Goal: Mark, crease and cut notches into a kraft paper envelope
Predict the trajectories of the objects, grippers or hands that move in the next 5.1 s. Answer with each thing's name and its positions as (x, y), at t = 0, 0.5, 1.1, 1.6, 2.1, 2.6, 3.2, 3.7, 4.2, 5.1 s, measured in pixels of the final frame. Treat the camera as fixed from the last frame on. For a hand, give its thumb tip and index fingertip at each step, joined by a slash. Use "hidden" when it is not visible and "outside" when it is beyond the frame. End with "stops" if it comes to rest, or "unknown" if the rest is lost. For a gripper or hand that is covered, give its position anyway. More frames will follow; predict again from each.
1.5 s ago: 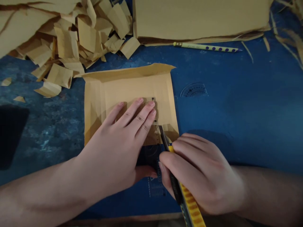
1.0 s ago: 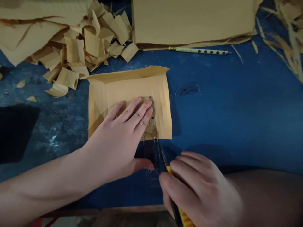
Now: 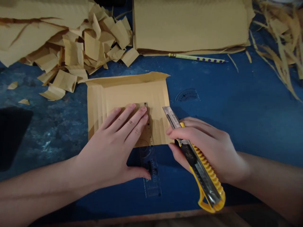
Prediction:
yellow and black utility knife: (196, 164) (198, 164) (193, 158) (200, 143) (198, 136) stops
clear plastic ruler: (148, 150) (122, 138) (130, 139) (132, 139) stops
left hand: (152, 173)/(147, 116) (116, 137)/(104, 124) (135, 142)/(139, 138) (134, 156)/(148, 139) (131, 157)/(147, 142) (131, 155)/(147, 142) (130, 154)/(146, 141) (131, 155)/(146, 142) (132, 154)/(147, 141) (134, 154)/(147, 140)
right hand: (173, 140)/(172, 145) (173, 140)/(171, 142) (167, 144)/(168, 136) (175, 133)/(176, 133) (180, 130)/(177, 132) (183, 129)/(176, 131) (180, 128)/(178, 130) (180, 130)/(177, 129) (180, 129)/(178, 129) (179, 129)/(181, 132)

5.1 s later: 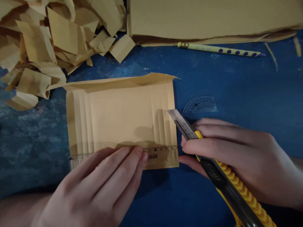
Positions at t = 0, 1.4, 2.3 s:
yellow and black utility knife: (218, 177) (222, 183) (218, 179)
left hand: (126, 185)/(144, 162) (143, 184)/(154, 159) (144, 177)/(154, 158)

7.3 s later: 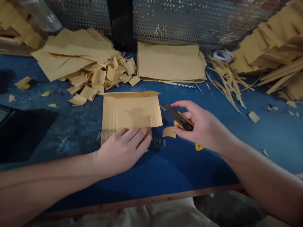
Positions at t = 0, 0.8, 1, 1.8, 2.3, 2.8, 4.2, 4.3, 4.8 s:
yellow and black utility knife: (184, 124) (179, 118) (174, 120) (167, 124) (166, 124) (166, 125) (180, 114) (181, 117) (171, 130)
clear plastic ruler: (132, 139) (135, 140) (134, 138) (131, 144) (131, 143) (130, 143) (135, 146) (135, 144) (146, 151)
creased kraft paper envelope: (131, 117) (131, 117) (132, 114) (130, 115) (131, 116) (131, 115) (137, 133) (137, 133) (133, 134)
left hand: (146, 145)/(149, 137) (139, 127)/(142, 113) (146, 150)/(150, 131) (148, 147)/(150, 134) (146, 139)/(148, 130) (145, 140)/(146, 132) (145, 171)/(152, 161) (146, 170)/(151, 160) (144, 181)/(150, 167)
right hand: (171, 130)/(169, 109) (165, 120)/(169, 108) (160, 123)/(165, 112) (157, 127)/(157, 115) (156, 128)/(157, 116) (156, 128)/(157, 117) (171, 116)/(171, 102) (168, 121)/(170, 109) (164, 132)/(160, 117)

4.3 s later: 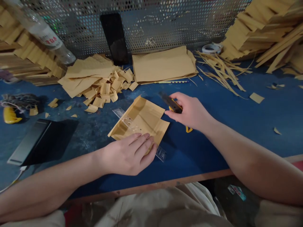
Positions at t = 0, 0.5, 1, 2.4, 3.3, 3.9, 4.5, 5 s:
yellow and black utility knife: (176, 108) (170, 121) (167, 108) (165, 123) (167, 121) (171, 126) (165, 129) (164, 130)
clear plastic ruler: (139, 134) (149, 140) (147, 127) (145, 129) stops
creased kraft paper envelope: (140, 125) (136, 128) (139, 115) (134, 119) (134, 117) stops
left hand: (150, 154)/(154, 147) (150, 165)/(155, 154) (144, 137)/(148, 134) (128, 119)/(130, 111) (152, 148)/(148, 120) (154, 154)/(150, 117) (155, 154)/(151, 119) (155, 154)/(148, 118)
right hand: (165, 113)/(166, 103) (164, 124)/(158, 111) (163, 110)/(160, 100) (164, 127)/(156, 114) (172, 120)/(160, 112) (160, 135)/(156, 116) (158, 138)/(153, 119) (158, 137)/(152, 119)

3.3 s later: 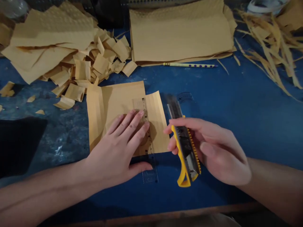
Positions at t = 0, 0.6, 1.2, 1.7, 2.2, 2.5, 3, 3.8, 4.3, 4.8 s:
yellow and black utility knife: (183, 144) (188, 150) (174, 149) (172, 149) stops
left hand: (151, 165)/(148, 124) (153, 173)/(151, 121) (155, 174)/(153, 123) (155, 175)/(148, 122) (156, 175)/(149, 122) (156, 175)/(150, 122) (155, 177)/(150, 119) (155, 172)/(154, 119) (155, 170)/(153, 119) (155, 174)/(154, 119)
right hand: (191, 142)/(170, 125) (166, 156)/(163, 127) (161, 157)/(157, 130) (161, 156)/(155, 130) (159, 155)/(156, 130) (159, 156)/(156, 131) (158, 154)/(155, 130) (157, 158)/(157, 131) stops

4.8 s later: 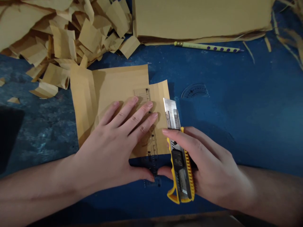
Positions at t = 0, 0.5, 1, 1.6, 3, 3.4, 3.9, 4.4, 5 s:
yellow and black utility knife: (178, 154) (188, 194) (183, 192) (175, 195) (187, 194) (189, 196) (186, 205) (187, 201) (187, 196)
left hand: (156, 177)/(158, 115) (154, 171)/(157, 115) (154, 169)/(157, 115) (156, 164)/(158, 115) (153, 165)/(156, 115) (153, 167)/(156, 115) (154, 167)/(158, 113) stops
right hand: (161, 164)/(160, 133) (171, 178)/(166, 170) (174, 177)/(164, 172) (165, 178)/(157, 172) (178, 176)/(168, 176) (181, 180)/(168, 178) (181, 190)/(173, 203) unknown

